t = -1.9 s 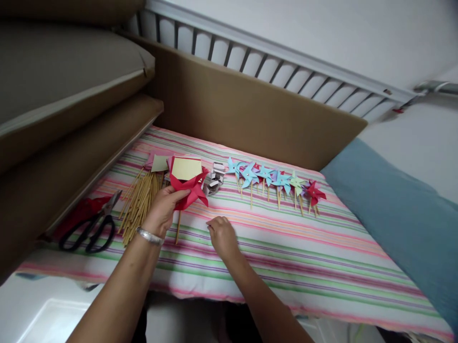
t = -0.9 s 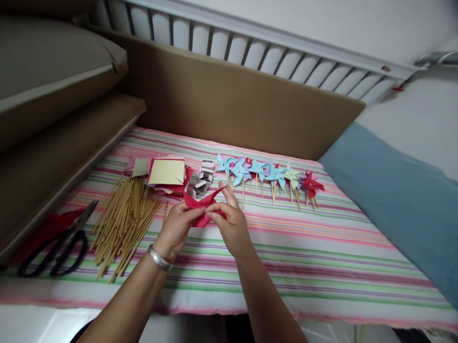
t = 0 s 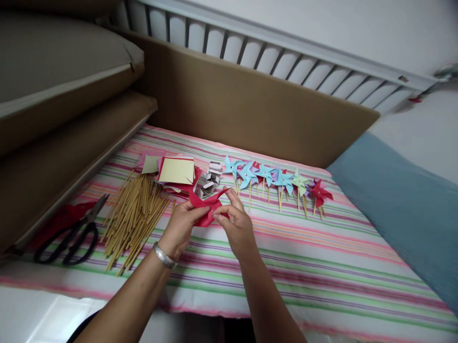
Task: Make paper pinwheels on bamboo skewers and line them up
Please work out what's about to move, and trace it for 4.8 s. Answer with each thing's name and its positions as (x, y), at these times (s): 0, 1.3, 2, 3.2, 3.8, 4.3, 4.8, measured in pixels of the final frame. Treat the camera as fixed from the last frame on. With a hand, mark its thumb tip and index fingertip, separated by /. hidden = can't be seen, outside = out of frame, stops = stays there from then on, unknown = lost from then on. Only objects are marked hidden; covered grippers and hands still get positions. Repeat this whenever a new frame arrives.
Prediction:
red paper pinwheel: (208, 208) (212, 212) (213, 211) (213, 215) (209, 212) (252, 266) (198, 242)
bamboo skewer: (172, 212) (172, 212) (172, 212) (172, 212) (172, 212) (172, 212) (195, 215)
left hand: (214, 206)/(213, 201) (221, 212)/(218, 209) (219, 210)/(217, 205) (219, 214)/(218, 209) (214, 211)/(215, 206) (245, 269)/(251, 266) (197, 238)/(205, 243)

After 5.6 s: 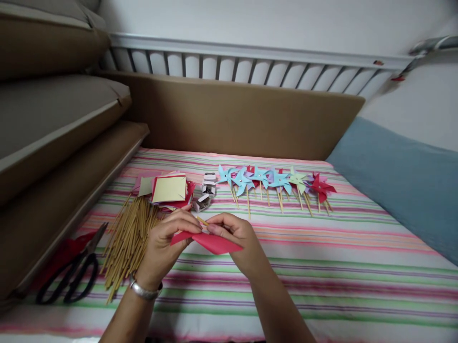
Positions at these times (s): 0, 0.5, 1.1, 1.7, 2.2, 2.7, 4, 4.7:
red paper pinwheel: (210, 243) (200, 240) (201, 238) (201, 238) (201, 238) (203, 240) stops
bamboo skewer: (205, 224) (196, 227) stops
left hand: (198, 235)/(202, 234) (189, 233)/(191, 231) (190, 232)/(192, 231) (190, 231)/(191, 231) (191, 232)/(191, 232) (193, 232)/(194, 232) stops
right hand: (208, 226)/(205, 228) (202, 229)/(195, 229) (204, 230)/(196, 227) (205, 235)/(195, 228) (206, 238)/(196, 228) (204, 231)/(195, 229) stops

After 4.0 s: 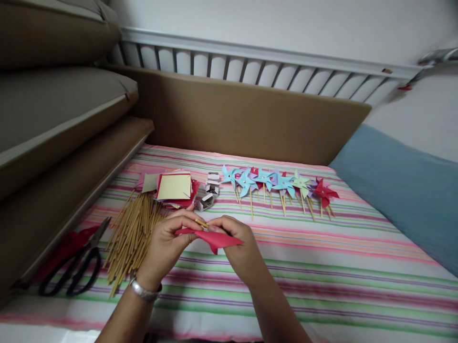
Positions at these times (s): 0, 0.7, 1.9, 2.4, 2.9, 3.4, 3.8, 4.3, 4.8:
red paper pinwheel: (212, 239) (212, 239) (207, 234) (212, 232) (213, 232) (205, 227) (210, 240) (306, 265) (321, 235)
bamboo skewer: (203, 225) (202, 225) (197, 225) (198, 221) (199, 220) (193, 217) (229, 250) (297, 284) (307, 258)
left hand: (203, 231)/(204, 232) (203, 230)/(204, 232) (200, 227)/(197, 231) (194, 226)/(190, 223) (196, 223)/(191, 223) (191, 221)/(184, 218) (204, 232)/(194, 209) (217, 289)/(204, 255) (178, 296)/(177, 289)
right hand: (213, 228)/(204, 229) (212, 227)/(203, 229) (214, 233)/(198, 227) (216, 234)/(199, 222) (214, 233)/(199, 226) (213, 231)/(199, 224) (237, 257)/(233, 254) (302, 303)/(300, 306) (306, 271)/(301, 266)

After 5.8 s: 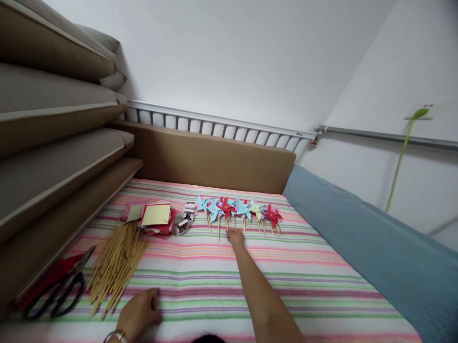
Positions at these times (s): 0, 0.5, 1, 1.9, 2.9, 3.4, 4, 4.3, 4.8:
pale yellow paper square: (156, 214) (156, 214) (156, 214) (155, 214) (163, 228) (165, 227) (174, 228) (174, 228) (175, 233)
left hand: (151, 318)/(153, 311) (153, 325)/(153, 313) (155, 326)/(154, 313) (154, 326)/(153, 315) (156, 231)/(163, 222) (163, 230)/(167, 222) (171, 233)/(174, 226) (171, 232)/(175, 225) (177, 232)/(178, 231)
right hand: (227, 227)/(228, 227) (193, 235)/(193, 233) (160, 229)/(159, 218) (155, 222)/(157, 219) (176, 237)/(167, 239) (175, 241)/(169, 239) (181, 244)/(172, 244) (179, 245)/(173, 246) (179, 243)/(178, 244)

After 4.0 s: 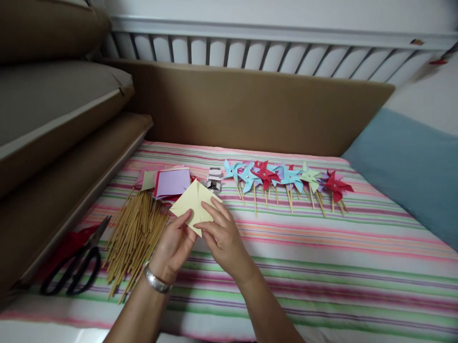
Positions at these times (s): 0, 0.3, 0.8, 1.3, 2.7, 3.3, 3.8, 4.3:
pale yellow paper square: (196, 205) (195, 203) (198, 212) (206, 215) (209, 221) (186, 214) (195, 215) (200, 220)
left hand: (192, 211)/(195, 200) (191, 210)/(196, 199) (201, 211)/(201, 208) (208, 216)/(207, 210) (210, 222)/(210, 218) (187, 214)/(187, 207) (199, 219)/(198, 213) (206, 223)/(206, 218)
right hand: (207, 228)/(195, 228) (205, 228)/(196, 229) (204, 225)/(203, 226) (213, 220)/(212, 223) (212, 219)/(215, 205) (209, 226)/(196, 222) (204, 227)/(202, 228) (206, 227)/(206, 227)

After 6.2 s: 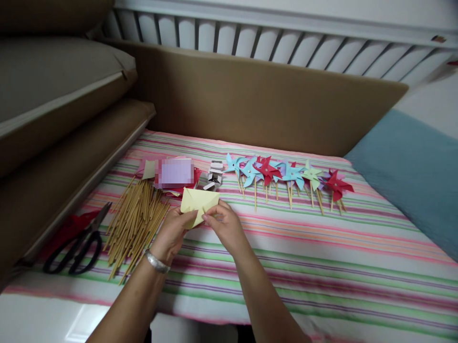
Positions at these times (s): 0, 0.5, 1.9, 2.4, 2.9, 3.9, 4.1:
pale yellow paper square: (199, 205) (201, 205) (209, 210) (185, 203) (198, 204) (202, 207) (204, 210)
left hand: (204, 210)/(204, 205) (207, 212)/(206, 206) (213, 212)/(212, 208) (187, 204)/(185, 198) (201, 210)/(200, 204) (207, 216)/(207, 208) (206, 217)/(205, 211)
right hand: (205, 215)/(205, 218) (205, 214)/(206, 218) (212, 208)/(221, 191) (206, 222)/(194, 212) (205, 215)/(204, 217) (207, 215)/(207, 218) (212, 212)/(216, 195)

